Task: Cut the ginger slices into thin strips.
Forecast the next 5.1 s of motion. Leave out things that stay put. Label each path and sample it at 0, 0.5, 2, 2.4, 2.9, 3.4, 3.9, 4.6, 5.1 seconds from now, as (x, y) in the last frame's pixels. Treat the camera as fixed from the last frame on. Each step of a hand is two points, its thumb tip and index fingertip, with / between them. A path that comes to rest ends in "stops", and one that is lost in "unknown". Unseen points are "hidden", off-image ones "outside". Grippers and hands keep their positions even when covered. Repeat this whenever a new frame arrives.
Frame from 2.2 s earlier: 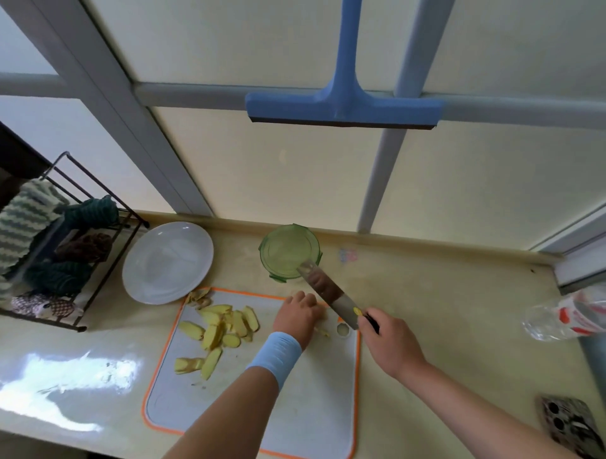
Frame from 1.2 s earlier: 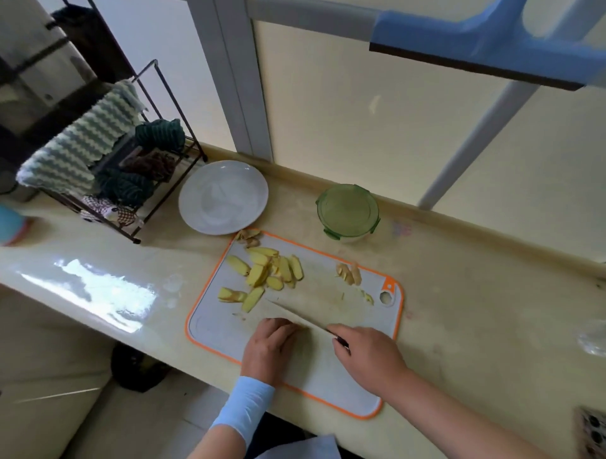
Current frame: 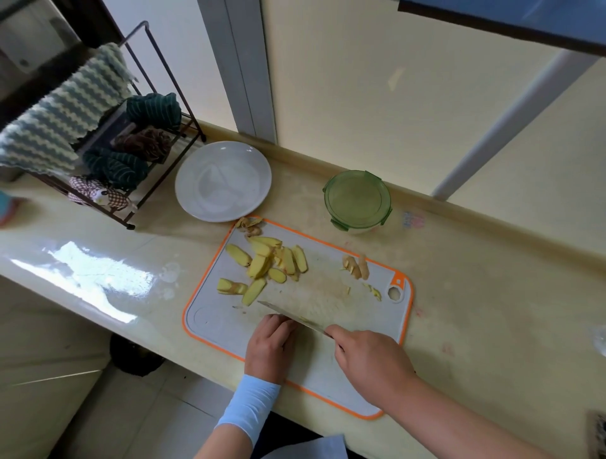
black-handled kitchen cleaver: (305, 323) (301, 315) (304, 319) (303, 322) (317, 325) (298, 313) (318, 328) (300, 320) (305, 326)
right hand: (339, 341)/(327, 329) (327, 330)/(322, 324) (329, 333)/(329, 332) (333, 337)/(329, 333) (346, 342)/(345, 343) (325, 331)/(327, 331) (344, 345)/(348, 348) (324, 337)/(332, 343) (329, 343)/(338, 350)

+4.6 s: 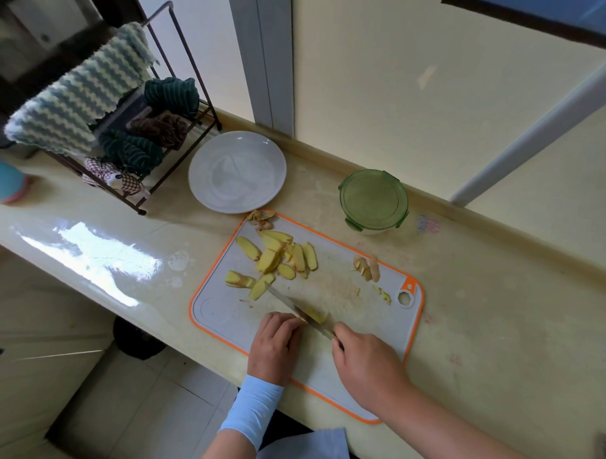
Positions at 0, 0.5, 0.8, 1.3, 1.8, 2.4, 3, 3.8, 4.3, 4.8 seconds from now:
black-handled kitchen cleaver: (309, 319) (314, 326) (295, 310) (324, 274) (315, 266) (301, 320) (360, 301) (349, 292) (353, 297) (353, 297)
small piece of ginger, sliced: (311, 317) (312, 317) (309, 317) (311, 315) (311, 315) (311, 315) (311, 315) (313, 317) (298, 316) (304, 320)
left hand: (298, 324)/(299, 321) (298, 323)/(298, 322) (299, 322)/(298, 322) (273, 269)/(272, 265) (253, 220)/(258, 216) (301, 313)/(305, 300) (286, 307)/(289, 302) (304, 315)/(300, 313) (288, 305)/(293, 297) (294, 325)/(286, 327)
right hand: (332, 338)/(340, 345) (337, 344)/(346, 353) (318, 327)/(322, 329) (346, 298)/(361, 312) (332, 286)/(338, 293) (333, 343)/(334, 330) (384, 332)/(388, 323) (339, 335)/(342, 318) (312, 318)/(313, 317) (315, 331)/(318, 337)

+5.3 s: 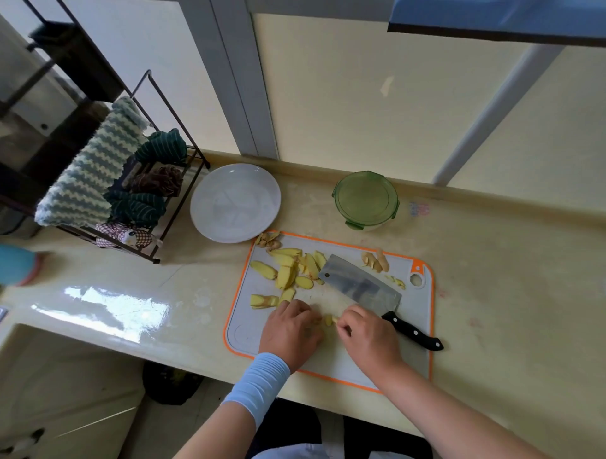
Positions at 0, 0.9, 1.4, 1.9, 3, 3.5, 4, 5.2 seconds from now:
left hand: (319, 333)/(316, 323) (311, 312)/(312, 310) (324, 317)/(323, 316) (324, 326)/(322, 325) (325, 331)/(321, 322) (328, 326)/(324, 329) (330, 325)/(323, 327) (325, 309)/(325, 308)
right hand: (341, 328)/(348, 334) (328, 323)/(323, 305) (334, 317)/(334, 315) (336, 311)/(334, 315) (331, 315)/(326, 310) (340, 311)/(339, 309) (336, 319)/(336, 317) (328, 312)/(328, 309)

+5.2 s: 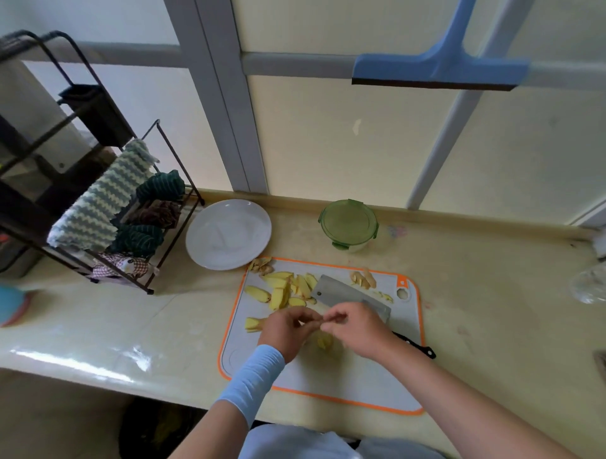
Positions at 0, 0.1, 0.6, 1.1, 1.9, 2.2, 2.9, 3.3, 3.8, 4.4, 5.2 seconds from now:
black-handled kitchen cleaver: (363, 302) (363, 302) (363, 302) (363, 302) (363, 302) (363, 302) (364, 306) (346, 333) (339, 342) (335, 339) (335, 335)
left hand: (319, 324)/(319, 321) (324, 321)/(322, 318) (332, 337)/(328, 327) (333, 340)/(332, 325) (334, 341)/(331, 327) (334, 342)/(329, 327) (329, 345)/(327, 336) (328, 347)/(335, 343) stops
right hand: (322, 326)/(322, 322) (325, 324)/(328, 324) (339, 333)/(345, 347) (346, 331)/(345, 317) (338, 333)/(338, 340) (341, 330)/(341, 336) (392, 349)/(384, 324) (367, 376)/(363, 356) (378, 416)/(364, 374) (375, 404)/(359, 367) (372, 356)/(354, 341)

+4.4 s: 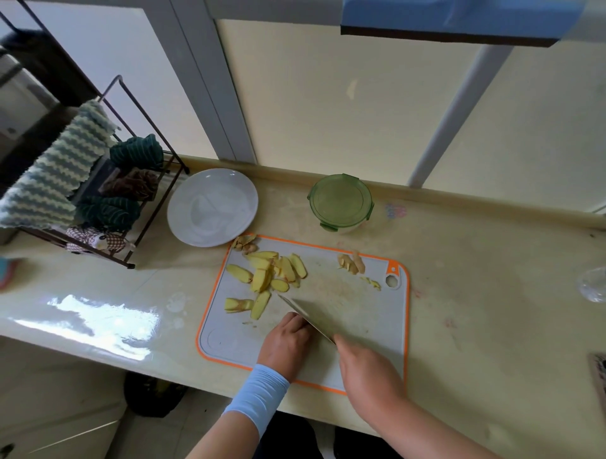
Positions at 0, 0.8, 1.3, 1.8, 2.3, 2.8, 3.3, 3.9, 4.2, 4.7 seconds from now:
black-handled kitchen cleaver: (314, 326) (314, 323) (312, 318) (320, 324) (313, 322) (306, 314) (307, 316) (312, 324) (303, 318) (302, 316)
right hand: (348, 393)/(336, 355) (350, 347)/(333, 330) (348, 346)/(333, 330) (352, 350)/(338, 339) (346, 344)/(331, 326) (339, 335)/(325, 324) (342, 340)/(328, 330) (348, 347)/(331, 329) (342, 338)/(324, 321) (339, 336)/(321, 319)

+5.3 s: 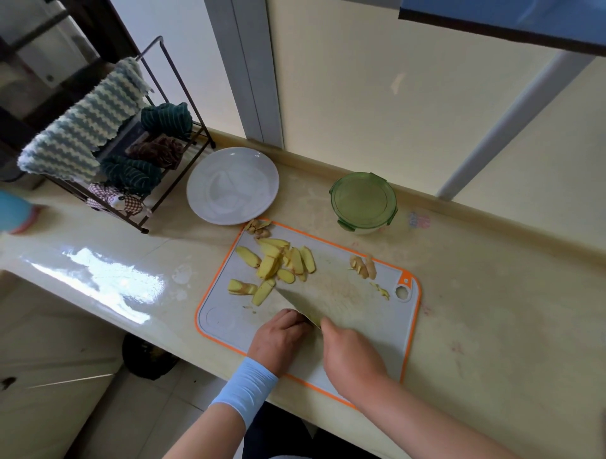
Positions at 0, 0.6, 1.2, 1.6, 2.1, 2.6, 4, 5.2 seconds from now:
right hand: (337, 337)/(323, 320) (340, 342)/(329, 324) (334, 336)/(320, 317) (346, 351)/(330, 329) (341, 346)/(327, 324) (338, 344)/(326, 326) (328, 332)/(318, 319) (328, 333)/(318, 325)

